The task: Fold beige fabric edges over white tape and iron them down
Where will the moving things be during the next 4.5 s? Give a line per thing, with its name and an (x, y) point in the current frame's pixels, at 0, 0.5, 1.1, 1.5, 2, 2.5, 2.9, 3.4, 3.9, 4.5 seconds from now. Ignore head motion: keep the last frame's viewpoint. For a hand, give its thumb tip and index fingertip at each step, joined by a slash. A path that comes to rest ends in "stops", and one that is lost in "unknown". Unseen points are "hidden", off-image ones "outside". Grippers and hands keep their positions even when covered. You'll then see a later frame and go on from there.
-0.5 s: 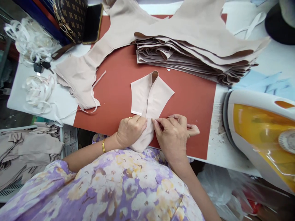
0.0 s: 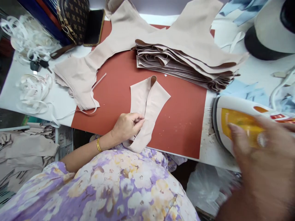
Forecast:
yellow and white iron: (258, 132) (212, 146) (196, 143) (201, 149) (201, 149) (201, 149) (201, 149) (201, 149) (197, 146) (193, 142)
folded beige fabric piece: (147, 110) (146, 112) (146, 111) (144, 114) (141, 115) (139, 113) (141, 114) (143, 113) stops
left hand: (142, 121)/(144, 120) (136, 115)/(137, 114) (125, 134)/(127, 133) (127, 145)/(125, 147) (122, 135)/(124, 136) (123, 126)/(124, 125) (136, 115)/(130, 120) (136, 117)/(128, 123) stops

